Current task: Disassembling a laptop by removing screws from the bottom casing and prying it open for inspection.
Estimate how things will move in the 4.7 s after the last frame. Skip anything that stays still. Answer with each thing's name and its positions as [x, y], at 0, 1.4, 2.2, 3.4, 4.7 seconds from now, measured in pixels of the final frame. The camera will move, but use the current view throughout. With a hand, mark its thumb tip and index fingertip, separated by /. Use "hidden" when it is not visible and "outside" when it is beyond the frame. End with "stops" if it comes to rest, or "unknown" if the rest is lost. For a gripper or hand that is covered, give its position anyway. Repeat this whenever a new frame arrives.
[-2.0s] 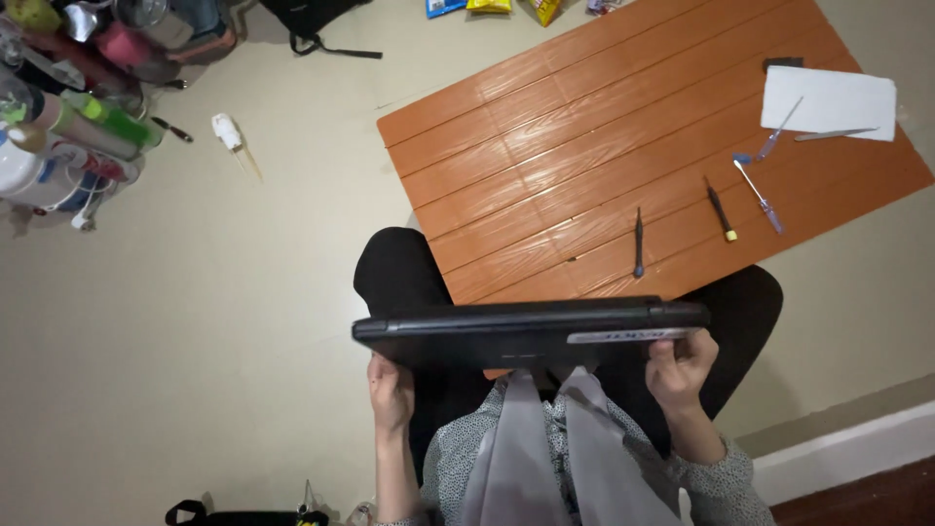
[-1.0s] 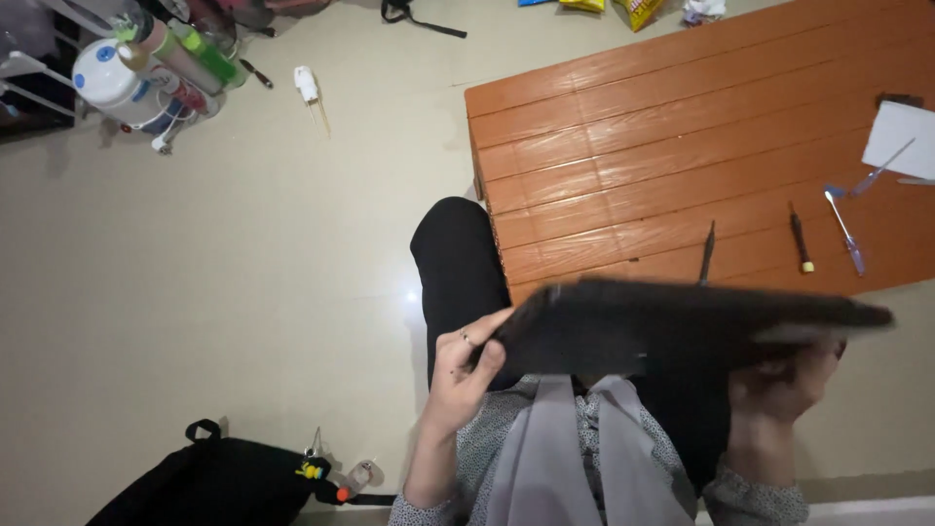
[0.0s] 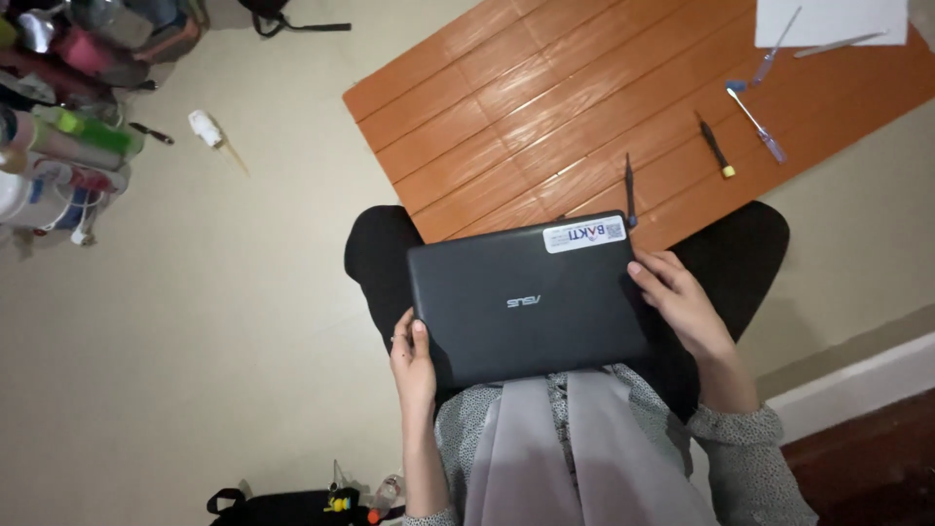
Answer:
black ASUS laptop: [526, 300] [523, 282] [526, 279] stops
left hand: [417, 324]/[415, 309] [577, 346]/[594, 299] [570, 343]/[599, 284] [548, 241]/[519, 213] [602, 297]/[582, 242]
right hand: [626, 267]/[631, 256] [651, 259]/[644, 270] [660, 275]/[636, 281] stops

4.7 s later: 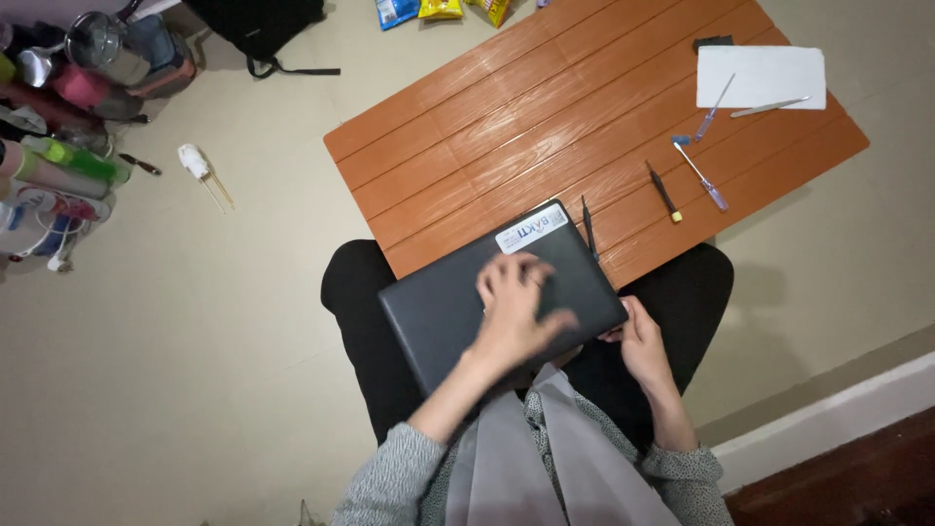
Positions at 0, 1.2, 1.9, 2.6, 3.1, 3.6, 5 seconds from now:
black ASUS laptop: [500, 301] [467, 262] [474, 257] [476, 255] [473, 255] stops
left hand: [571, 322]/[552, 270] [445, 135]/[442, 137] [360, 97]/[368, 84] [371, 289]/[370, 275] [373, 288]/[371, 273] [374, 287]/[373, 273] [282, 162]/[287, 145]

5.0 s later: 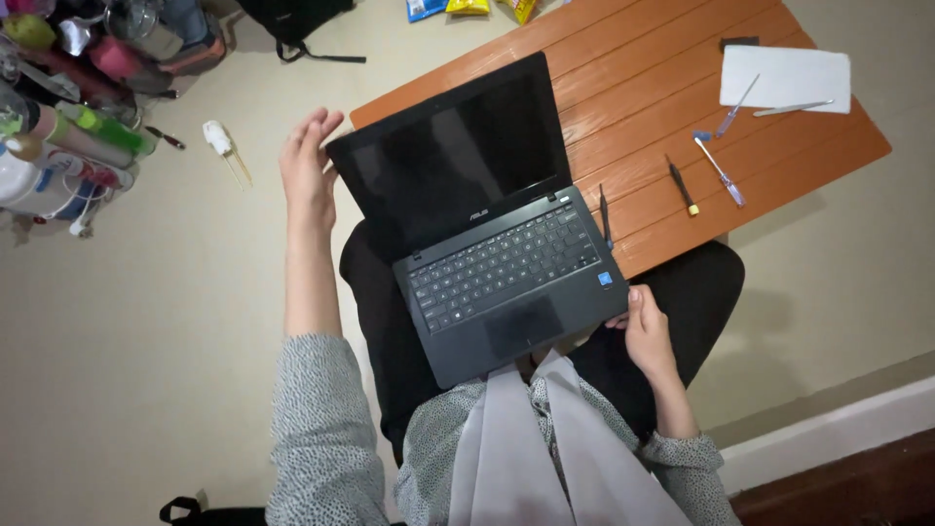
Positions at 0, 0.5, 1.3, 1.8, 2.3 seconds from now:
black ASUS laptop: [482, 229] [480, 226] [496, 211] [493, 214] [519, 251]
left hand: [313, 123]/[318, 110] [352, 137]/[359, 125] [381, 109]/[392, 100] [392, 145]/[386, 119] [410, 249]/[429, 241]

